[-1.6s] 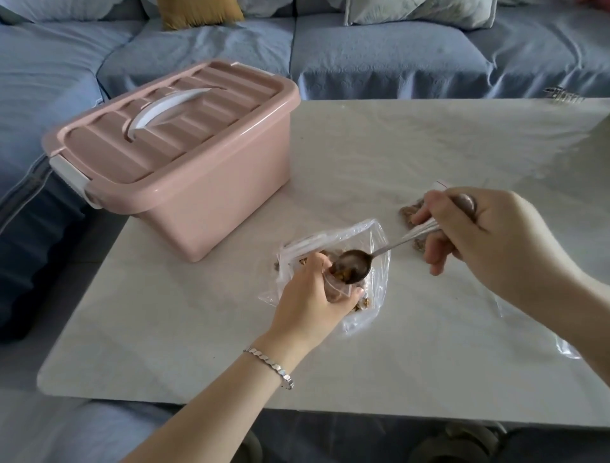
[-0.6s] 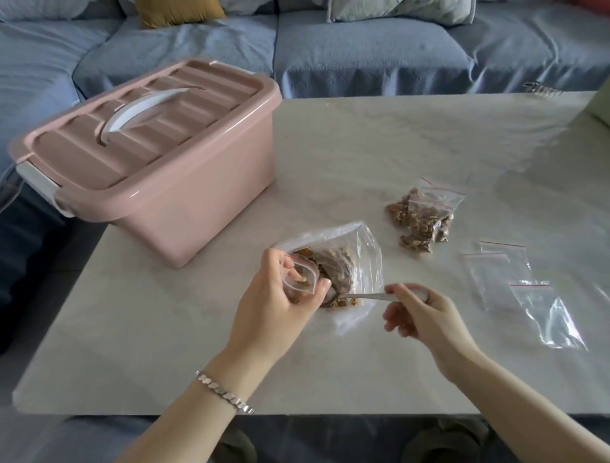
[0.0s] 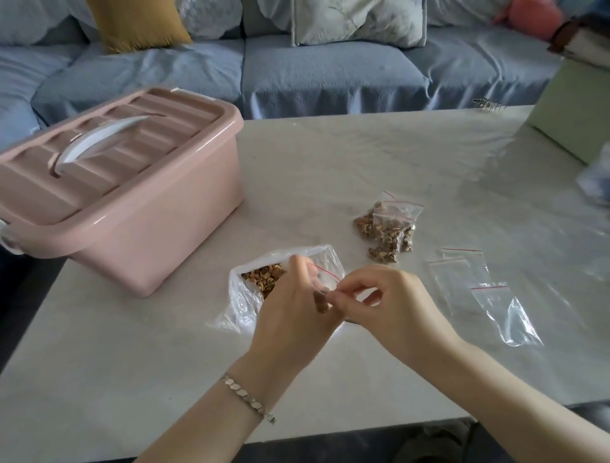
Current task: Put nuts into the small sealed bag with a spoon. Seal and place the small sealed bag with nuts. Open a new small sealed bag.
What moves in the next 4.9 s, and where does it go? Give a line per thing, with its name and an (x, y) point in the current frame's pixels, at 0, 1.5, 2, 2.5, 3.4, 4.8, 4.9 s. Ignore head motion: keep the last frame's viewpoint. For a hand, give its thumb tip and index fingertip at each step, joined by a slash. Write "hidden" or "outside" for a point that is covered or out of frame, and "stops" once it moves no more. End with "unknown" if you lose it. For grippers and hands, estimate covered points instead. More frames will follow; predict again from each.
small zip bag: (324, 288) (372, 237) stops
small zip bag: (505, 314) (511, 309) (370, 333) (328, 337) (345, 357) stops
left hand: (359, 288)/(317, 278) (349, 309)/(352, 310) (359, 317)/(360, 326) (330, 327)/(333, 308) (340, 334)/(341, 363) (344, 336)/(354, 363) (344, 336)/(354, 364)
right hand: (322, 291)/(330, 309) (496, 299)/(503, 287) (360, 329)/(356, 295) (339, 335)/(329, 335) (332, 353)/(340, 379) (334, 358)/(339, 365) (336, 354)/(339, 358)

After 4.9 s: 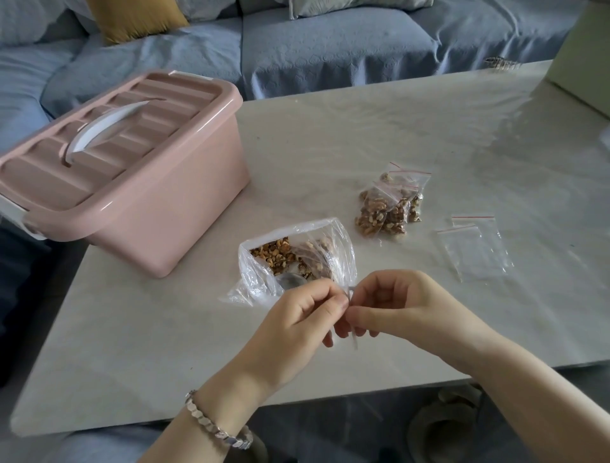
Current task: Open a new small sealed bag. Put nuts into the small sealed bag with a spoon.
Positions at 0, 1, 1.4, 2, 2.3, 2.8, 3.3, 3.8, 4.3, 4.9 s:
metal spoon: (294, 281) (294, 281) (294, 281) (294, 281) (294, 281) (294, 281) (329, 291) (317, 256) (321, 286) (338, 265)
small zip bag: (349, 315) (356, 323) (339, 315) (338, 311) (326, 306) (276, 310) (241, 320) (236, 308) (261, 296) (223, 294)
left hand: (347, 300)/(358, 325) (348, 298)/(362, 319) (325, 304)/(321, 330) (365, 325)/(338, 287) (335, 321)/(325, 280) (298, 307)/(276, 288) (267, 281)/(266, 279) (265, 284)/(260, 280) (276, 273)/(276, 263) (254, 291)/(237, 272)
right hand: (340, 317)/(344, 320) (344, 314)/(344, 321) (356, 301)/(361, 306) (337, 294)/(312, 301) (305, 318)/(289, 306) (352, 275)/(335, 265) (359, 298)/(360, 298) (358, 255)/(346, 249) (349, 287)/(333, 294) (396, 256)/(378, 265)

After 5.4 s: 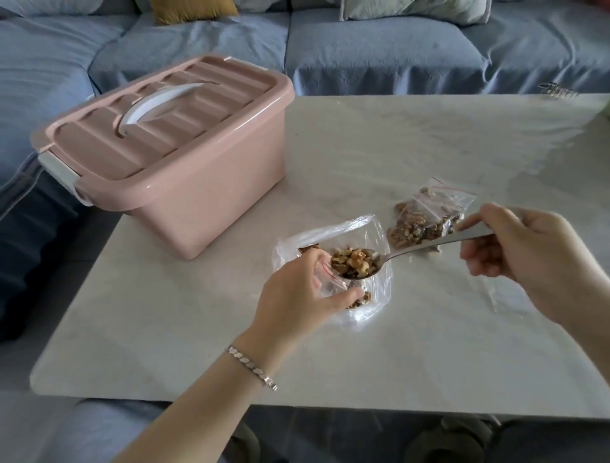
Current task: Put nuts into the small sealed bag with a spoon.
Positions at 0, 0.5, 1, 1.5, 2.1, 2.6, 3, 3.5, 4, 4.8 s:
metal spoon: (412, 249) (397, 237) (380, 280) (384, 275) (372, 291) (375, 286) (412, 240) (385, 235) (363, 234) (402, 294)
large clear bag of nuts: (343, 267) (343, 267) (343, 267) (344, 254) (345, 252) (332, 263) (332, 263) (332, 263) (332, 263) (333, 268)
small zip bag: (326, 282) (299, 294) (296, 307) (291, 303) (299, 302) (259, 302) (315, 247) (328, 268) (328, 272) (286, 304)
left hand: (364, 287)/(335, 252) (331, 290)/(302, 273) (327, 291)/(302, 276) (325, 274)/(307, 274) (314, 270)/(310, 271) (282, 274)/(262, 277) (357, 239)/(325, 225) (357, 281)/(330, 250) (350, 272)/(323, 252) (309, 282)/(290, 275)
right hand: (479, 208)/(458, 230) (465, 197)/(435, 223) (412, 299)/(396, 289) (416, 285)/(394, 281) (399, 289)/(377, 292) (426, 285)/(400, 290) (476, 232)/(452, 240) (436, 189)/(416, 219) (400, 204)/(380, 232) (443, 308)/(415, 309)

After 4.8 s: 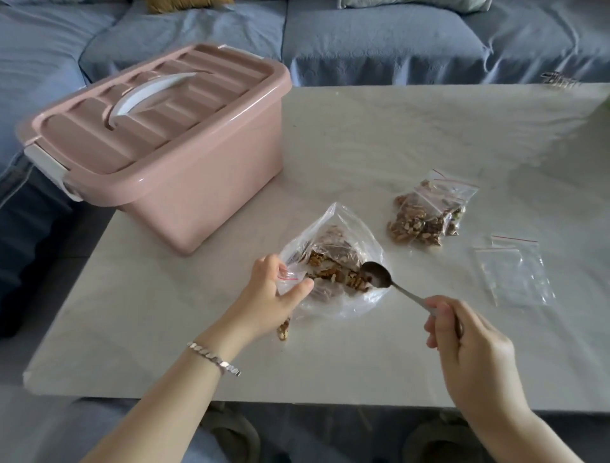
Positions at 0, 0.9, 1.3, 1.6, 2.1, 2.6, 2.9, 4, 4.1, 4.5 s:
metal spoon: (405, 291) (385, 296) (360, 300) (371, 309) (381, 289) (418, 250) (401, 245) (386, 284) (378, 293) (376, 312)
large clear bag of nuts: (334, 264) (336, 273) (338, 271) (342, 273) (344, 277) (344, 277) (344, 277) (344, 277) (344, 277) (333, 278)
small zip bag: (286, 301) (287, 304) (293, 304) (295, 305) (272, 268) (324, 282) (333, 277) (251, 310) (256, 316) (289, 325)
left hand: (310, 278)/(289, 270) (303, 266)/(294, 270) (306, 264)/(302, 271) (306, 265)/(305, 271) (308, 257)/(284, 242) (349, 282)/(329, 263) (356, 280)/(334, 252) (277, 290)/(252, 274) (283, 298)/(257, 284) (305, 302)/(286, 291)
right hand: (447, 305)/(418, 305) (433, 304)/(406, 304) (391, 324)/(373, 315) (410, 317)/(386, 317) (435, 293)/(407, 297) (500, 226)/(467, 246) (464, 187)/(440, 223) (446, 281)/(410, 285) (434, 292)/(401, 293) (429, 309)/(398, 315)

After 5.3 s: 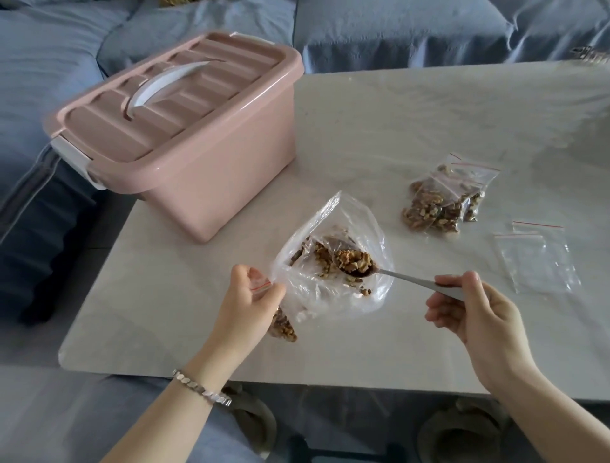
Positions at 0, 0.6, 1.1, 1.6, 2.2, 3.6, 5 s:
metal spoon: (402, 277) (434, 234) (413, 223) (392, 237) (397, 263) (381, 291) (379, 284)
small zip bag: (274, 310) (334, 255) (349, 265) (351, 273) (270, 265) (280, 271) (313, 273)
left hand: (281, 278)/(264, 272) (359, 249)/(335, 233) (372, 270)/(357, 251) (371, 275)/(357, 249) (294, 253)/(266, 230) (301, 261)/(283, 242) (340, 278)/(319, 250)
right hand: (466, 269)/(434, 281) (520, 212)/(481, 232) (480, 154)/(453, 203) (423, 193)/(405, 230) (464, 253)/(427, 262) (433, 286)/(401, 298) (420, 277)/(403, 287)

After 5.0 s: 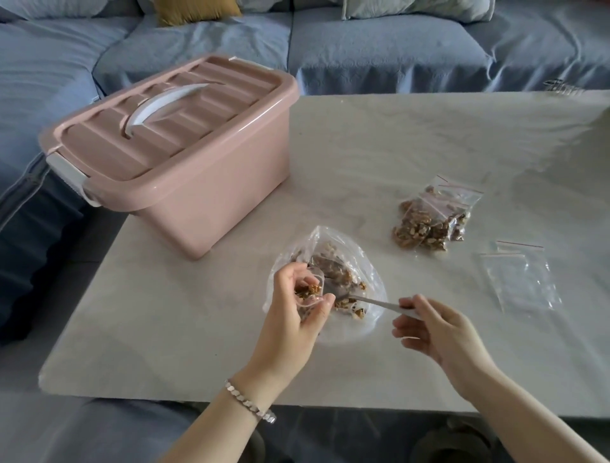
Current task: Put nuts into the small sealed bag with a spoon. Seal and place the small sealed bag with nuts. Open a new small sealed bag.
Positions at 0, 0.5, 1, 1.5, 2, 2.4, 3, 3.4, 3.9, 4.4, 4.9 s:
metal spoon: (372, 302) (330, 282) stops
small zip bag: (308, 291) (378, 293) (444, 257) (455, 244) stops
small zip bag: (508, 282) (508, 282) (508, 282) (508, 282) (517, 272) (514, 259) (378, 314) (386, 307) (399, 318) (411, 330) (408, 326)
left hand: (335, 297)/(314, 269) (403, 292)/(386, 260) (410, 286)/(399, 246) (384, 298)/(396, 297) (392, 301)/(405, 300) (448, 299)/(426, 271) (371, 301)/(373, 312) (387, 300)/(380, 315) (396, 303)/(392, 325) (400, 311)/(405, 337) (394, 314)/(403, 336)
right hand: (412, 295)/(396, 305) (386, 300)/(386, 278) (458, 247)/(455, 244) (507, 233)/(501, 213) (518, 289)/(529, 280) (505, 281)/(515, 287) (380, 316)/(370, 310) (372, 310)/(386, 303) (381, 326)/(390, 315) (392, 344)/(398, 327) (388, 315)/(389, 330)

